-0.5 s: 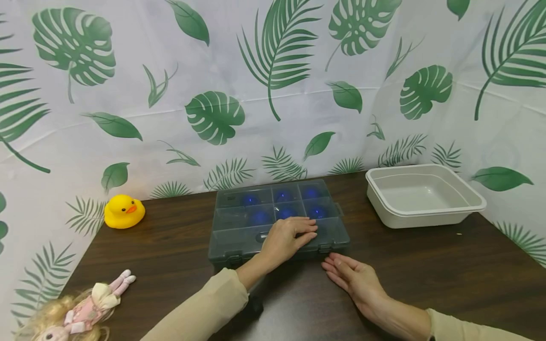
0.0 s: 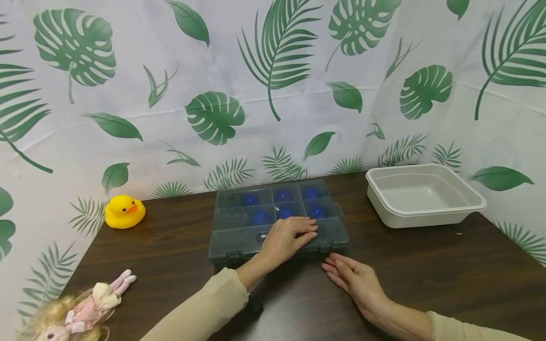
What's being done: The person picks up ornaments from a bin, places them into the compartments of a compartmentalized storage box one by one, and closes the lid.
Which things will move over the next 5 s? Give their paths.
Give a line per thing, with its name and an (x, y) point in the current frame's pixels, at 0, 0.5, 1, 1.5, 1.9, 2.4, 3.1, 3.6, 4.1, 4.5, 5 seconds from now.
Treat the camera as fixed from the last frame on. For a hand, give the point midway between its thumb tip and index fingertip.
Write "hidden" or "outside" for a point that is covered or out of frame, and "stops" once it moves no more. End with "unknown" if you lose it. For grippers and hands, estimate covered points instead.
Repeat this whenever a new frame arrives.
right hand: (336, 257) (336, 257) (334, 259) (331, 253) (329, 249) (328, 247) (280, 262) (248, 267) (248, 270) stops

